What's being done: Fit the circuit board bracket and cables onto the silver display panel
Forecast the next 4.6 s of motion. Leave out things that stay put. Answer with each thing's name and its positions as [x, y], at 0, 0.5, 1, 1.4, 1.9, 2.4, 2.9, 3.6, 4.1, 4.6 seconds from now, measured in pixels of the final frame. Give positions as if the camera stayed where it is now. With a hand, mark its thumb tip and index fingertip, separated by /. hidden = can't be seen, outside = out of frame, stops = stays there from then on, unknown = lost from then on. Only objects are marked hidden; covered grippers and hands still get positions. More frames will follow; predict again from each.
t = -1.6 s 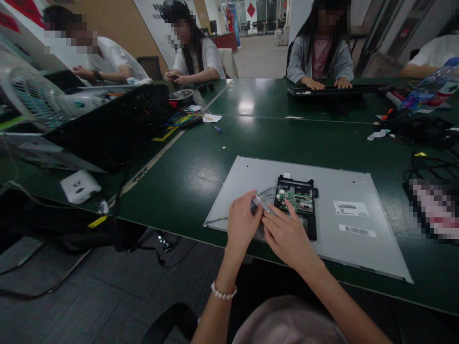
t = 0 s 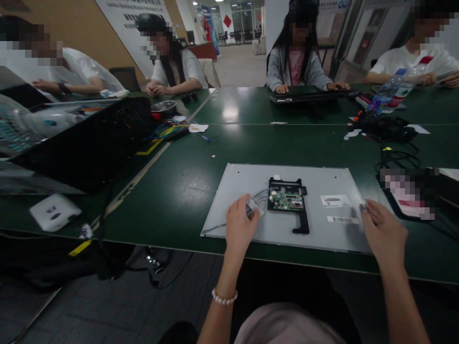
silver display panel: [290, 204] [282, 206] [283, 193] [273, 189] [255, 180] [247, 183] [231, 185] [232, 198] [241, 195] [242, 178]
long white tape strip: [255, 206] [196, 194] stops
left hand: [254, 210]/[250, 196] [230, 208]/[224, 196] [213, 202]/[205, 192] [208, 193]/[199, 184] [286, 206]/[290, 195] [288, 211]/[289, 198] [269, 210]/[273, 201] [274, 224]/[279, 214] [282, 221]/[286, 212] [276, 206]/[281, 194]
right hand: [365, 211]/[367, 201] [354, 211]/[359, 203] [354, 198]/[359, 188] [340, 188]/[345, 179] [314, 180]/[320, 170] [303, 185]/[310, 171] [288, 190]/[296, 175] [287, 210]/[292, 188] [295, 207]/[299, 185] [289, 192]/[292, 174]

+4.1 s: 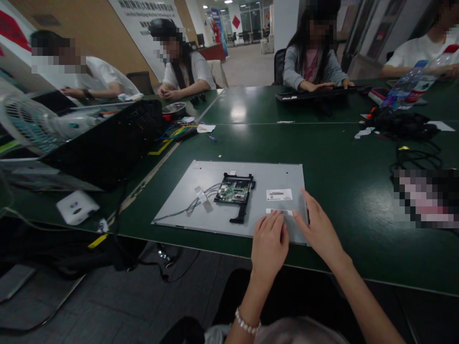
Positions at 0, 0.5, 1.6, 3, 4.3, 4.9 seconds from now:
silver display panel: [240, 199] [242, 180] [231, 177] [211, 189] [205, 190] [204, 189]
black circuit board bracket with cables: [234, 193] [234, 193] [234, 193] [208, 185] [196, 191] [196, 191]
long white tape strip: [201, 195] [201, 195] [201, 195] [201, 195] hidden [149, 183]
left hand: [283, 227]/[287, 217] [278, 210]/[282, 198] [213, 195]/[213, 190] [215, 191]/[210, 183] [175, 183]/[168, 177] [158, 180]/[152, 175]
right hand: [296, 212]/[301, 189] [291, 196]/[295, 177] [277, 189]/[283, 173] [243, 217]/[242, 201] [237, 219]/[236, 203] [235, 218]/[235, 203]

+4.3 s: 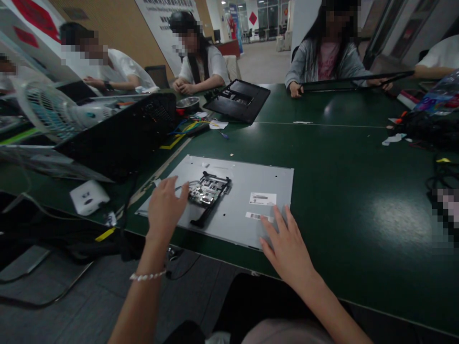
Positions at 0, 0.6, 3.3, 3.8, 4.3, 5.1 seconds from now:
silver display panel: [225, 199] [224, 198] [243, 213] [245, 214] [251, 217] [261, 220]
left hand: [190, 186]/[181, 178] [169, 179]/[163, 173] [181, 177]/[184, 177] [182, 176]/[187, 175] [189, 174]/[192, 173] [194, 177]/[199, 175]
right hand: [264, 240]/[262, 219] [262, 239]/[261, 218] [336, 221]/[328, 203] [343, 221]/[334, 204] [362, 226]/[347, 207] [386, 231]/[363, 209]

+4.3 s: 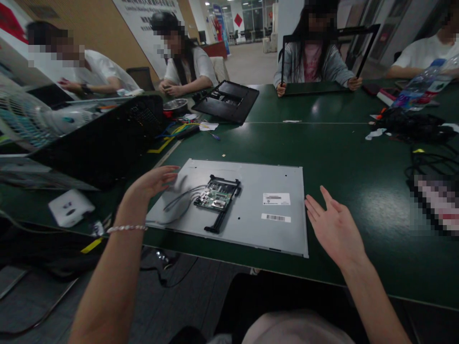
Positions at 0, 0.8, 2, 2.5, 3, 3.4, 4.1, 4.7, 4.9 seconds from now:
silver display panel: [235, 204] [244, 205] [265, 210] [271, 211] [271, 213] [297, 207] [305, 204] [302, 203] [300, 204]
left hand: [174, 170]/[178, 169] [179, 172]/[184, 171] [191, 175]/[197, 173] [196, 178]/[201, 174] [199, 181]/[204, 176] [223, 176]/[225, 172] [236, 175]/[236, 170] [237, 175]/[236, 169] unknown
right hand: [331, 200]/[322, 188] [350, 201]/[335, 188] unknown

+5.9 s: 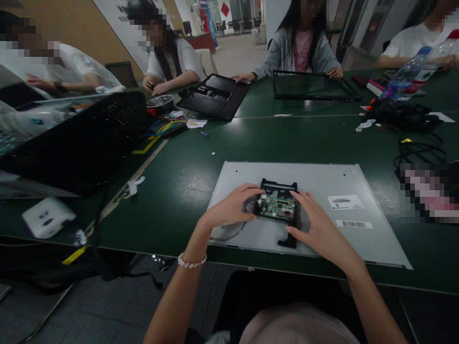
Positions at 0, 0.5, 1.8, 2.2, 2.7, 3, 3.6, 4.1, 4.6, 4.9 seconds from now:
black circuit board bracket with cables: [278, 204] [285, 204] [289, 203] [288, 204] [287, 206] [286, 210] [286, 216] [288, 218] [291, 214] [294, 213]
short white tape strip: [141, 180] [141, 180] [141, 180] [141, 180] [141, 180] [141, 180] [140, 181] [139, 183] [196, 184] [234, 184]
left hand: [255, 218]/[269, 194] [265, 221]/[275, 198] [273, 220]/[278, 194] [273, 221]/[277, 195] [272, 223]/[277, 197] [270, 228]/[274, 200] [155, 185]/[147, 180] [143, 188]/[130, 204] [180, 175]/[182, 179] [259, 183]/[262, 184]
right hand: [291, 226]/[292, 194] [303, 219]/[303, 191] [305, 218]/[301, 206] [305, 219]/[301, 206] [304, 221]/[299, 209] [302, 224]/[299, 213] [301, 232]/[300, 209] [303, 233]/[303, 210] [306, 230]/[306, 209] [309, 228]/[309, 208]

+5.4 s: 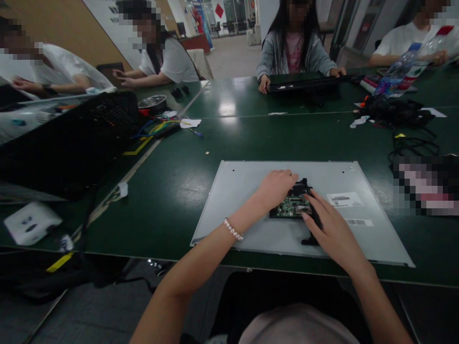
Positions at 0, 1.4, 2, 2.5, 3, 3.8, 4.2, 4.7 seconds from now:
black circuit board bracket with cables: [290, 203] [286, 204] [281, 218] [270, 222] [271, 226] [275, 221] [276, 217] [276, 217]
long white tape strip: [123, 189] [123, 189] [123, 189] [123, 189] [166, 196] [237, 207] [243, 210] [242, 209]
short white tape strip: [297, 182] [294, 183] [286, 188] stops
left hand: [290, 183]/[292, 184] [290, 182]/[288, 185] [219, 166]/[224, 165] [68, 214]/[72, 207] unknown
right hand: [304, 217]/[304, 197] [300, 218]/[299, 195] [300, 233]/[303, 204] [289, 237]/[294, 207] [291, 241]/[296, 211] [295, 235]/[300, 207] [293, 237]/[295, 209] [237, 241]/[227, 234]

